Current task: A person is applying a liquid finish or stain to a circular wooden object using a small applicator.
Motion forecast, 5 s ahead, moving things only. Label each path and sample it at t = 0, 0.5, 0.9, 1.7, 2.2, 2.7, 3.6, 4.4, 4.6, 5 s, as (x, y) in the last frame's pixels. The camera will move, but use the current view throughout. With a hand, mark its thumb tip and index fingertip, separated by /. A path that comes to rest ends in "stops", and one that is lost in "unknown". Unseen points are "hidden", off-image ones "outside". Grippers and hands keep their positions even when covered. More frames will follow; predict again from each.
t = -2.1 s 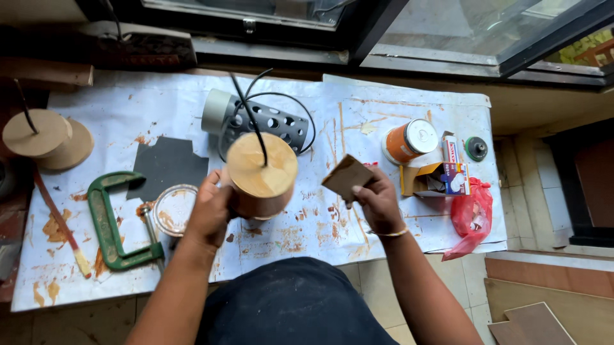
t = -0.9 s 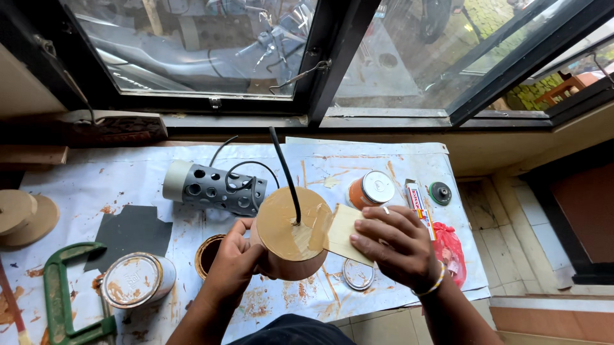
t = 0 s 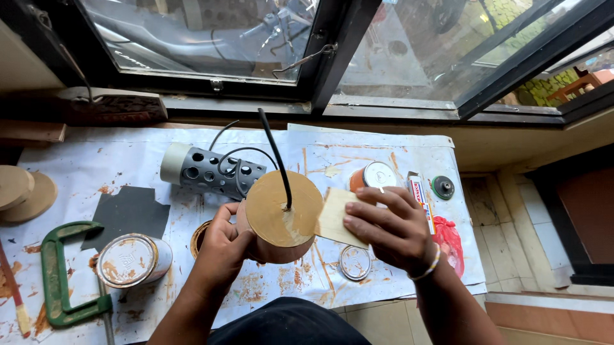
flat square applicator card: (343, 218) (316, 220) (309, 225) (337, 223) (318, 232) (331, 211) (334, 244) (307, 267) (311, 272) (295, 257)
left hand: (254, 233)/(253, 215) (265, 229)/(256, 210) (262, 229)/(248, 210) (253, 229)/(240, 212) (256, 230)/(245, 211) (260, 234)/(248, 214) (253, 231)/(242, 212) (254, 236)/(241, 219) stops
right hand: (362, 228)/(346, 222) (332, 232)/(319, 223) (326, 236)/(315, 228) (354, 234)/(340, 228) (340, 245)/(324, 238) (348, 222)/(336, 214) (348, 255)/(341, 250) (324, 281)/(314, 274) (330, 288)/(318, 279) (310, 271)/(301, 264)

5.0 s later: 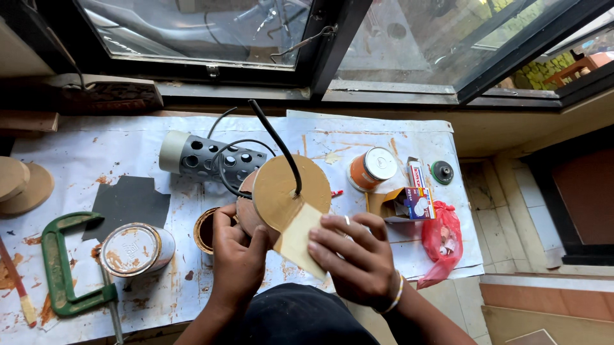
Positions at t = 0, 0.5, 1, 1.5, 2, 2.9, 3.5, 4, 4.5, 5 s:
wooden spool-shaped lamp base with black cord: (285, 200) (288, 202) (294, 204) (294, 218) (270, 236) (300, 197) (293, 200) (302, 209) (308, 218) (314, 221)
flat square applicator card: (304, 241) (295, 230) (357, 207) (332, 203) (304, 240) (329, 224) (322, 230) (372, 211) (370, 212) (385, 212)
left hand: (263, 226)/(249, 208) (276, 227)/(255, 214) (262, 219)/(263, 197) (260, 237)/(276, 207) (248, 215)/(264, 215) (281, 219)/(262, 201) (291, 222)/(268, 216) (293, 221)/(275, 218) (298, 229)/(282, 213) (298, 227)/(288, 214)
right hand: (320, 254)/(310, 247) (319, 247)/(303, 237) (374, 217)/(365, 211) (358, 216)/(338, 208) (315, 247)/(305, 253) (344, 237)/(335, 225) (334, 240)/(328, 233) (376, 220)/(378, 221) (385, 218)/(389, 224) (400, 211)/(406, 222)

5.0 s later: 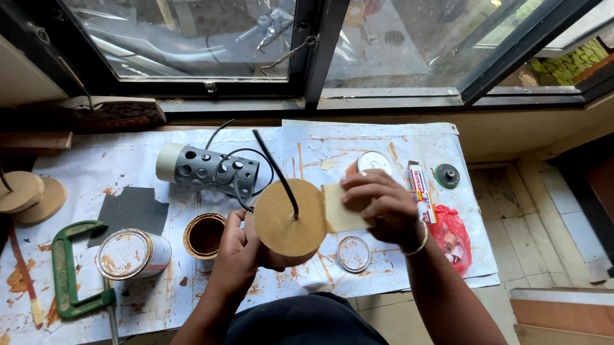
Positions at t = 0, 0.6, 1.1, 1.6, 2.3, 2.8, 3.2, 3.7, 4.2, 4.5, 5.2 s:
wooden spool-shaped lamp base with black cord: (287, 222) (288, 234) (290, 223) (283, 213) (172, 159) (174, 176) (172, 183) (176, 177) (234, 204) (260, 208) (260, 210)
flat square applicator card: (346, 208) (335, 218) (341, 221) (323, 237) (251, 225) (243, 225) (237, 224) (231, 224) (304, 202) (287, 216) (293, 235)
left hand: (268, 228)/(262, 216) (271, 238)/(266, 228) (270, 234)/(265, 220) (268, 241)/(254, 225) (162, 193)/(148, 182) (148, 206)/(138, 196) (148, 208)/(139, 198) (153, 205)/(145, 196) (218, 225)/(206, 216) (246, 236)/(231, 224) (259, 243)/(234, 225)
right hand: (360, 206)/(369, 218) (355, 219)/(364, 223) (352, 216)/(362, 234) (344, 237)/(347, 251) (260, 228)/(255, 224) (205, 229)/(206, 234) (207, 235)/(206, 234) (246, 222)/(241, 220) (317, 204)/(318, 201) (305, 226)/(297, 226) (306, 245)/(301, 249)

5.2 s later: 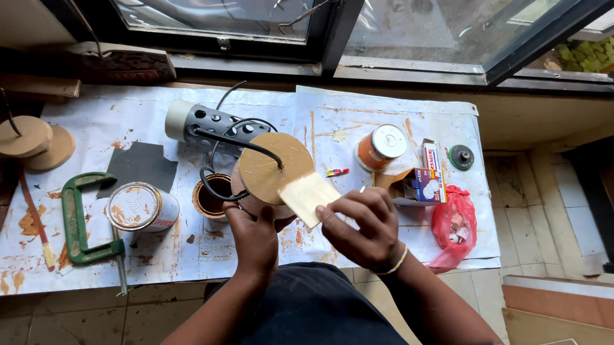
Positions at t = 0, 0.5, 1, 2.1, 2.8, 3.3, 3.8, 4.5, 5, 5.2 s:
wooden spool-shaped lamp base with black cord: (272, 175) (273, 179) (268, 179) (262, 180) (278, 170) (288, 174) (305, 208) (263, 218) (282, 190) (284, 203)
flat square applicator card: (310, 198) (295, 192) (277, 215) (282, 231) (353, 191) (417, 152) (410, 163) (402, 176) (388, 179) (384, 181)
left hand: (270, 207)/(245, 188) (278, 214)/(245, 184) (281, 203)/(266, 192) (264, 216)/(264, 210) (265, 208)/(255, 195) (247, 208)/(270, 189) (259, 238)/(269, 175) (241, 194)/(267, 161) (248, 200)/(231, 156) (252, 196)/(244, 160)
right hand: (323, 210)/(318, 214) (300, 205)/(298, 210) (282, 241)/(283, 231) (291, 258)/(289, 257) (366, 216)/(378, 207) (425, 171)/(446, 165) (420, 181)/(442, 175) (413, 192)/(429, 185) (397, 194)/(411, 189) (393, 196)/(409, 192)

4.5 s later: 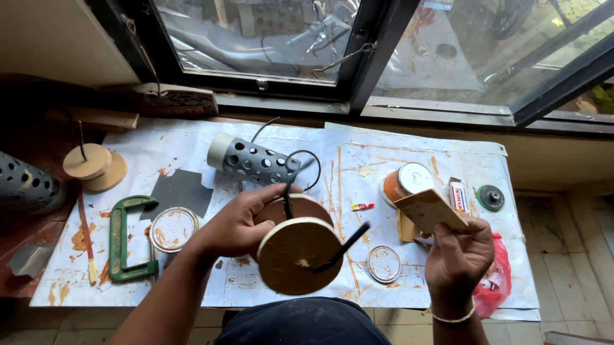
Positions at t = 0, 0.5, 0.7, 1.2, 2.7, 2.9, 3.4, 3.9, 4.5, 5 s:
wooden spool-shaped lamp base with black cord: (296, 245) (315, 220) (316, 232) (310, 199) (185, 179) (173, 183) (176, 189) (181, 184) (168, 182) (180, 198)
flat square applicator card: (430, 212) (416, 214) (412, 216) (411, 199) (282, 216) (250, 232) hidden hidden hidden (282, 215)
left hand: (277, 221)/(302, 192) (284, 227)/(270, 185) (288, 224)/(280, 190) (290, 208)/(287, 184) (165, 184)/(173, 164) (154, 188)/(164, 172) (144, 181)/(160, 171) (155, 181)/(185, 171) (159, 182)/(173, 177) (170, 210)/(185, 198)
right hand: (441, 229)/(458, 223) (425, 230)/(440, 226) (421, 231)/(437, 229) (416, 204)/(424, 207) (295, 215)/(291, 214) (256, 225)/(260, 223) (228, 216)/(239, 216) (247, 212)/(256, 212) (271, 220)/(278, 218) (289, 220)/(291, 210)

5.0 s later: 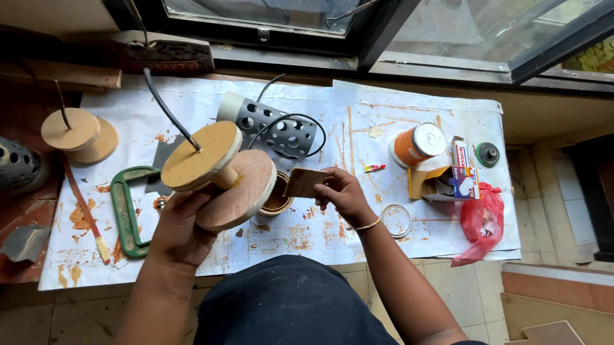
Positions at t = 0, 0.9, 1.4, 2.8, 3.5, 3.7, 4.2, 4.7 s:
wooden spool-shaped lamp base with black cord: (218, 173) (286, 201) (293, 207) (297, 211) (300, 213) (297, 212) (294, 209) (288, 202)
flat square applicator card: (307, 183) (356, 165) (368, 163) (371, 160) (359, 179) (357, 174) (359, 180) (361, 186)
left hand: (210, 188)/(222, 173) (280, 213)/(295, 200) (287, 218)/(303, 199) (294, 221)/(304, 194) (311, 218)/(320, 176) (298, 219)/(308, 186) (285, 208)/(295, 183) (280, 210)/(279, 181)
right hand: (315, 187)/(314, 177) (382, 155)/(373, 162) (398, 161)/(389, 169) (396, 154)/(387, 136) (385, 171)/(374, 153) (379, 166)/(369, 150) (382, 172)/(372, 159) (379, 174)/(368, 165)

